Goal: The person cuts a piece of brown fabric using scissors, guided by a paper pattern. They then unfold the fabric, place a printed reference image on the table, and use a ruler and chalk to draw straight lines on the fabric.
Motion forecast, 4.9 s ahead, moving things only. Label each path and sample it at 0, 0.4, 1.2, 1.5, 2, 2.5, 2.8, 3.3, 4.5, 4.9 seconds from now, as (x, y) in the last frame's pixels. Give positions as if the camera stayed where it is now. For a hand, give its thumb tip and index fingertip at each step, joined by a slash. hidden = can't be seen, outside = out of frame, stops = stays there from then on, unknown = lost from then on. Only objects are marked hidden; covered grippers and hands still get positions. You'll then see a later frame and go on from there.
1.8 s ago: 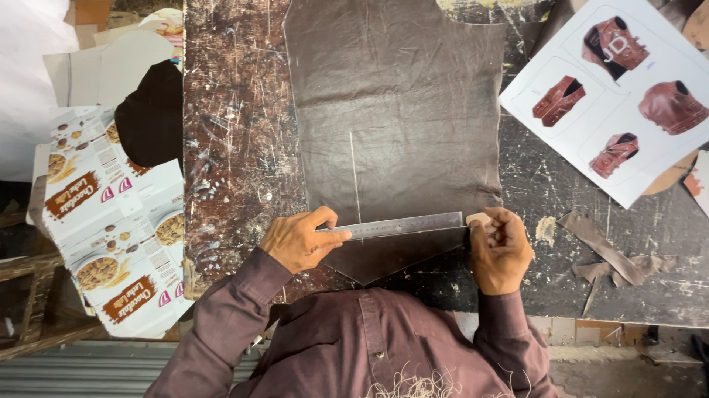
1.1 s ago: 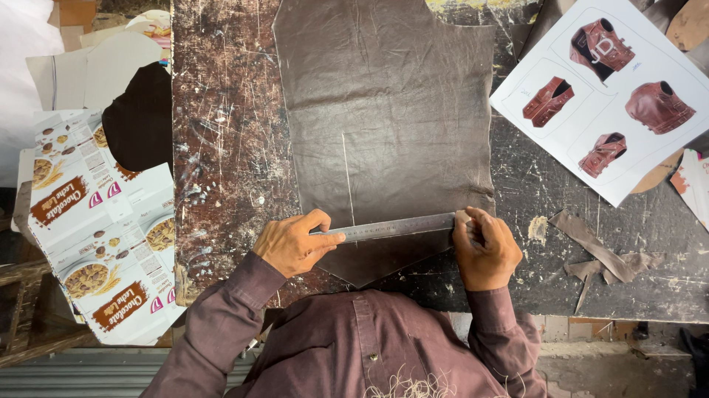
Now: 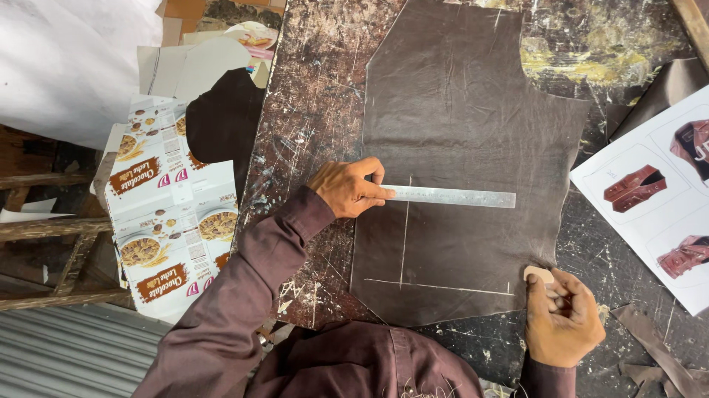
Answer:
steel ruler: (442, 196) (444, 195) (440, 195) (455, 180) (481, 245) (499, 251) stops
tailor's chalk: (537, 274) (538, 231) (528, 200) (528, 286) hidden hidden hidden hidden hidden (537, 286)
left hand: (382, 204)/(390, 199) (382, 206)/(392, 199) (380, 206)/(392, 198) (392, 216)/(404, 203) (482, 277)/(487, 254) (492, 260)/(507, 189) (496, 259)/(508, 185) stops
right hand: (535, 279)/(553, 275) (540, 237)/(559, 229) (527, 204)/(541, 192) (532, 285)/(529, 270) (478, 329)/(476, 328) (485, 337)/(508, 321) (491, 336)/(514, 322) (486, 337)/(508, 321) (488, 344)/(508, 333) (530, 292)/(544, 273)

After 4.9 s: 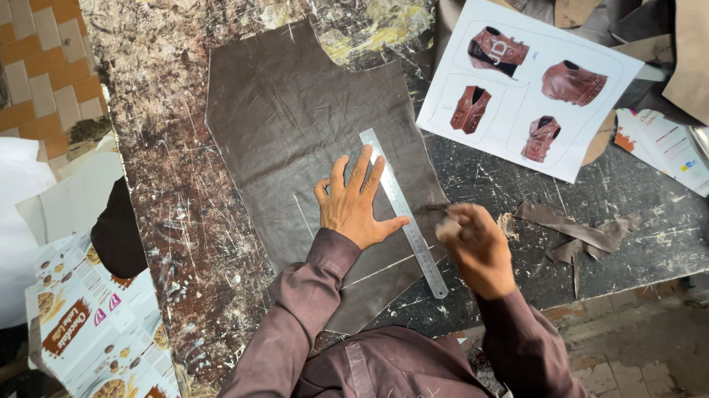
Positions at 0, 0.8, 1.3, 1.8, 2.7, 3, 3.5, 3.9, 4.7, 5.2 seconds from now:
steel ruler: (403, 213) (398, 207) (401, 211) (403, 212) (427, 258) (432, 271) (429, 258) (429, 264) (421, 246) (421, 247)
left hand: (407, 223)/(380, 159) (402, 222)/(382, 161) (406, 223)/(382, 162) (361, 236)/(348, 204) (406, 234)/(400, 197) (410, 236)/(406, 205) (408, 231)/(412, 203) (407, 231)/(407, 203) (409, 237)/(396, 188) (410, 239)/(394, 190)
right hand: (443, 237)/(446, 215) (391, 166)/(393, 150) (447, 278)/(449, 262) (428, 280)/(451, 279) (457, 321)/(458, 335) (467, 335)/(461, 341) (453, 338)/(472, 323) (455, 339)/(466, 318) (451, 324)/(460, 304) (453, 325)/(461, 306)

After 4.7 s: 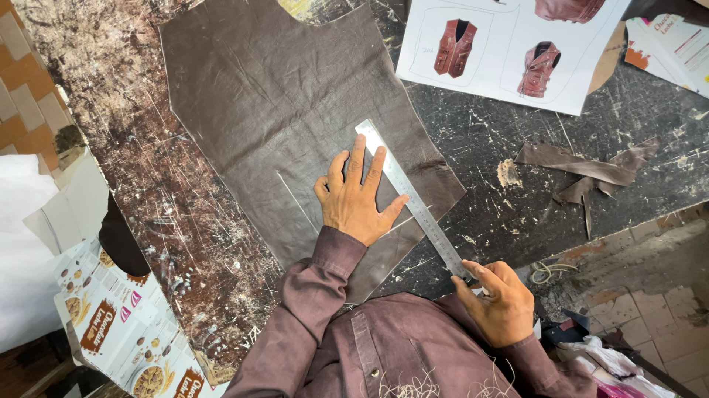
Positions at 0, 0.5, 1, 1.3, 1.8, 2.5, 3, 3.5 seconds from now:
tailor's chalk: hidden hidden hidden (478, 239) (360, 120) hidden hidden hidden
right hand: (457, 281)/(464, 260) (459, 282)/(466, 262) (459, 283)/(466, 263) (467, 239)/(467, 212) (372, 121)/(353, 112) (405, 122)/(390, 107) (448, 273)/(471, 257) (447, 273)/(468, 265)

